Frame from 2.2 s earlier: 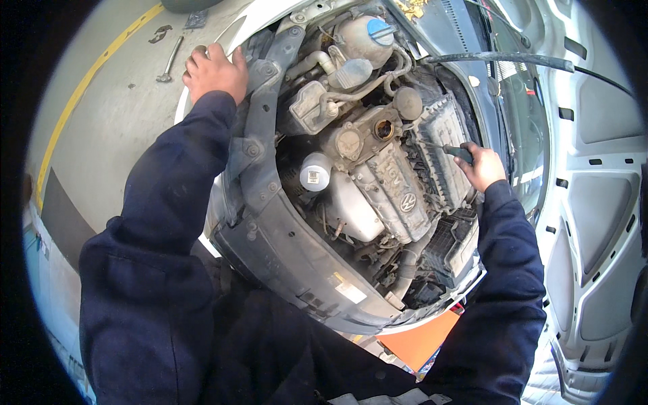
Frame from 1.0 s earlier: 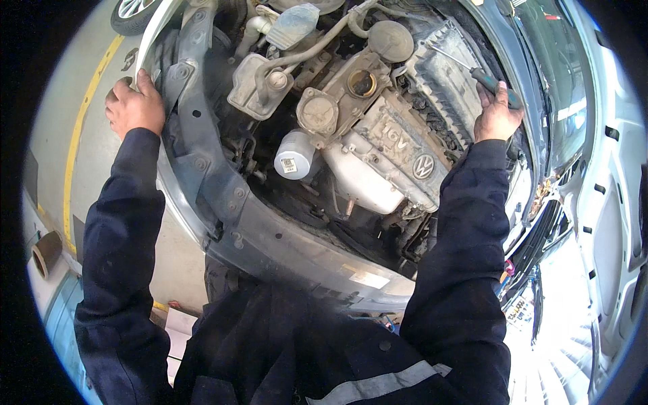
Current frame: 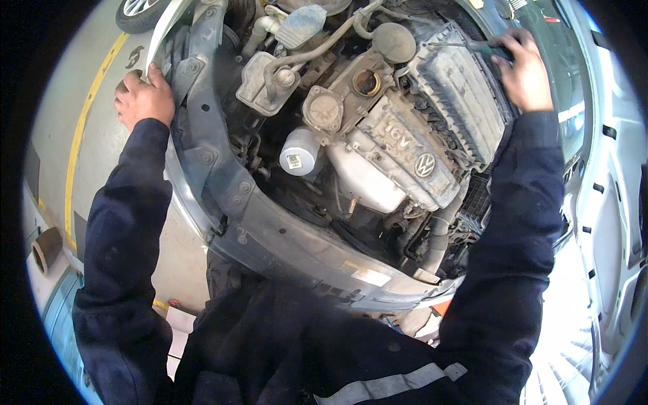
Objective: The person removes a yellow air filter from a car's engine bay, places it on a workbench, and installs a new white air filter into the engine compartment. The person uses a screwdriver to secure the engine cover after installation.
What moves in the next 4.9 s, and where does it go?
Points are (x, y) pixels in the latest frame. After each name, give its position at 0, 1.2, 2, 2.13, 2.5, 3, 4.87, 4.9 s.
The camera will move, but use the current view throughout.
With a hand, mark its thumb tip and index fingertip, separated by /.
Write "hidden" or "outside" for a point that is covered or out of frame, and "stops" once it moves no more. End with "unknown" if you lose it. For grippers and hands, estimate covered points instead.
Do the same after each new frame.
screwdriver with green and black handle: (478, 47) (482, 52) (477, 48) (471, 41) (468, 38) (467, 42) (470, 48) (471, 47)
left hand: (156, 64)/(135, 72) (174, 61)/(151, 69) stops
right hand: (496, 53)/(497, 38) (498, 31)/(503, 32) (493, 28)/(504, 42) (489, 28)/(496, 29) (492, 32)/(492, 32) (491, 44)/(491, 34) stops

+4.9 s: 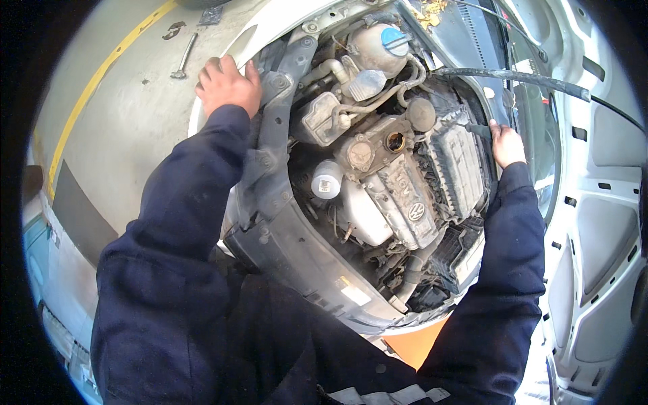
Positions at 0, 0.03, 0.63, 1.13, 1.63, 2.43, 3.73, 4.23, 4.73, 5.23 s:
screwdriver with green and black handle: (472, 129) (472, 128) (470, 126) (469, 124) (505, 199) (484, 240) (484, 232) (488, 226) stops
left hand: (251, 63)/(228, 60) (250, 64)/(227, 60) (251, 64)/(228, 61) (246, 65)/(223, 62) (231, 60)/(207, 58) (196, 44)/(175, 45) (193, 46)/(173, 47) (203, 53)/(183, 50) (213, 54)/(191, 52) (219, 55)/(196, 53)
right hand: (488, 130)/(491, 122) (488, 129)/(492, 121) (481, 124)/(490, 124) (476, 123)/(486, 122) (514, 215)/(522, 213) (488, 248)/(491, 249) (484, 242)/(491, 238) (495, 224)/(506, 219) (492, 228)/(499, 218) (499, 222)/(501, 227)

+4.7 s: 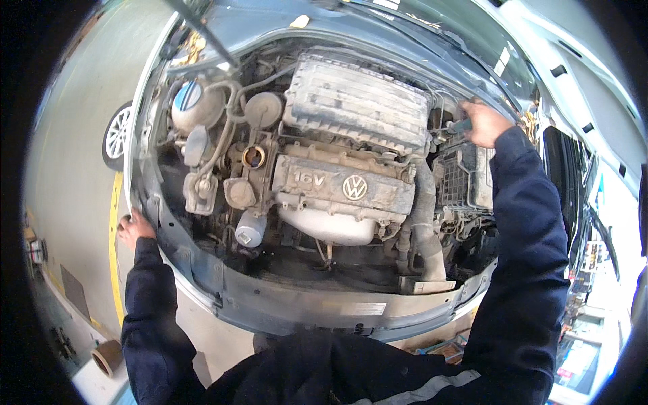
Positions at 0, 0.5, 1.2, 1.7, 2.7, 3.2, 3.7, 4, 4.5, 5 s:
right hand: (467, 126)/(464, 108) (470, 112)/(481, 114) (476, 122)/(471, 108) (475, 109)/(482, 112) (472, 123)/(469, 112) (467, 119)/(473, 114) (471, 109)/(481, 114) (471, 111)/(477, 111) (475, 112)/(484, 117) (471, 122)/(473, 113)

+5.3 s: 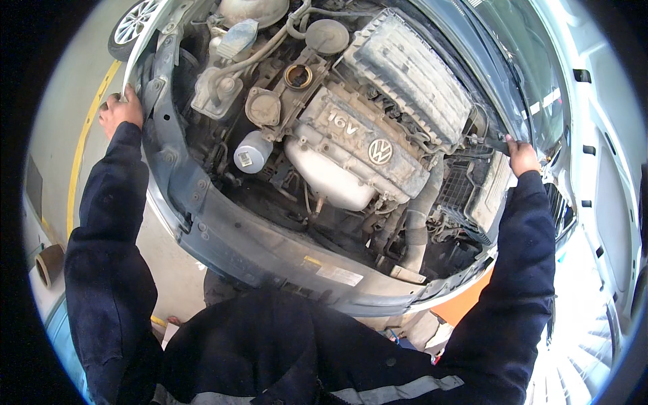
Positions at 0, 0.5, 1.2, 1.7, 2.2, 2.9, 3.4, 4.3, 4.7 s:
screwdriver with green and black handle: (492, 143) (494, 143) (490, 138) (533, 171) (301, 346) (253, 397) outside (180, 396) (184, 394)
left hand: (129, 87)/(113, 96) (130, 85)/(115, 94) (127, 88)/(111, 97) (126, 87)/(110, 97) (160, 67)/(151, 68) (320, 303)/(329, 295) (268, 395)/(274, 394) outside outside
right hand: (504, 139)/(509, 147) (507, 137)/(515, 149) (499, 139)/(509, 135) (524, 172)/(528, 173) (308, 365)/(301, 357) outside/(250, 400) outside (168, 393)/(174, 394) (176, 394)/(181, 394)

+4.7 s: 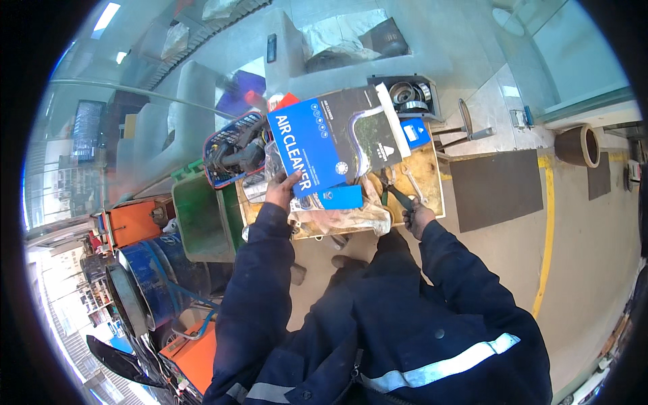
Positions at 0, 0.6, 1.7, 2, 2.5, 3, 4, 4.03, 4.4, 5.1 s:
screwdriver with green and black handle: (396, 193) (383, 188) stops
blue and black air cleaner box: (337, 140) (251, 197) (253, 227) (206, 201) (228, 197) (218, 210) stops
white pleated air filter: hidden hidden (277, 221) (375, 180) (326, 206) (238, 231) (241, 255) (242, 255) (241, 268) (238, 277)
clear plastic filter bag: hidden hidden (280, 221) (369, 180) (324, 206) (242, 229) (230, 239) (231, 239) (228, 248) (224, 257)
left hand: (297, 174)/(296, 169) (209, 274)/(217, 249) (192, 285)/(204, 269) (173, 265)/(180, 254) (210, 233)/(211, 226) (214, 245)/(231, 229) (237, 246)/(237, 245) (237, 247)/(238, 244) (223, 255)/(236, 255) (221, 259)/(217, 259)
right hand: (413, 198)/(405, 205) (396, 162)/(393, 152) (294, 205)/(302, 177) (478, 219)/(480, 184) (385, 218)/(398, 195) (257, 235)/(260, 210) (236, 233)/(240, 226) (237, 232)/(240, 225) (233, 241)/(233, 237) (235, 258)/(239, 250)

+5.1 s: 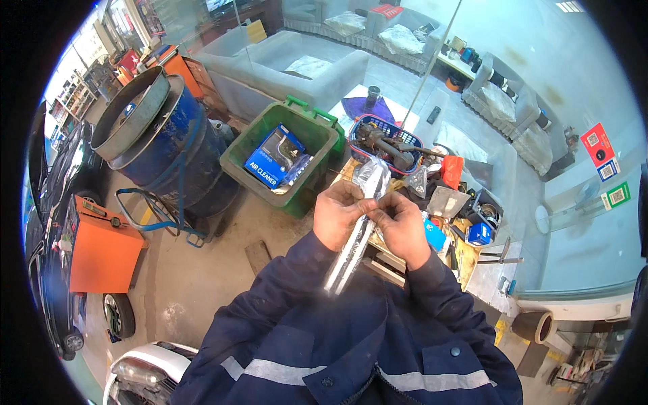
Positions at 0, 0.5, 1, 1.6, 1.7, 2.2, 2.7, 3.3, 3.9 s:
white pleated air filter: (356, 229) (364, 222) (379, 207) (352, 218) (350, 218) (307, 220) (322, 220) (338, 223) (384, 189)
clear plastic filter bag: (364, 202) (365, 200) (373, 208) (343, 216) (344, 216) (304, 217) (324, 219) (316, 221) (312, 181)
left hand: (375, 203)/(363, 198) (375, 199)/(368, 206) (311, 193)/(318, 202) (283, 179)/(301, 178) (285, 185)/(303, 182) (324, 223)/(329, 239) (254, 191)/(267, 187) (264, 196)/(273, 192) (291, 210)/(300, 211)
right hand: (370, 213)/(377, 210) (376, 203)/(379, 196) (440, 203)/(446, 200) (405, 286)/(400, 280) (401, 286)/(396, 278) (357, 236)/(366, 219) (370, 230)/(377, 216) (386, 250)/(392, 238) (439, 212)/(432, 210)

